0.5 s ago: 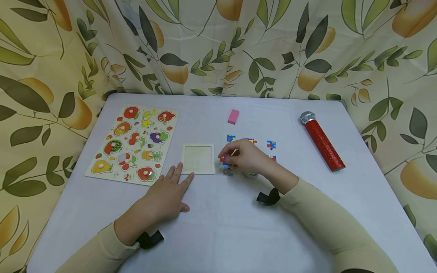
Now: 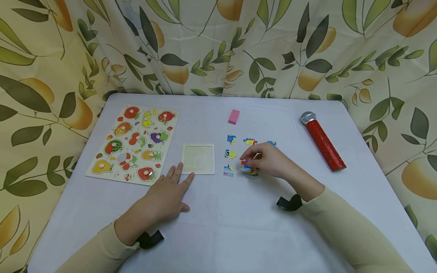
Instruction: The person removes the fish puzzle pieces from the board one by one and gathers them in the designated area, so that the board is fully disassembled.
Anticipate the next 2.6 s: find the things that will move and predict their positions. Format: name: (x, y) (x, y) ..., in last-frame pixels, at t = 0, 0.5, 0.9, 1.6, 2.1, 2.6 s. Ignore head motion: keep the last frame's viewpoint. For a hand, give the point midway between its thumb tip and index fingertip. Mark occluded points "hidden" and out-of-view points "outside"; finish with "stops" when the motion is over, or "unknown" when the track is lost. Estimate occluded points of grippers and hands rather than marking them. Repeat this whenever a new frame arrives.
red and blue jigsaw piece: (244, 165) (263, 169) (270, 173) (274, 176) (273, 176) hidden
right hand: (252, 162) (269, 166) (275, 170) (280, 173) (279, 172) unknown

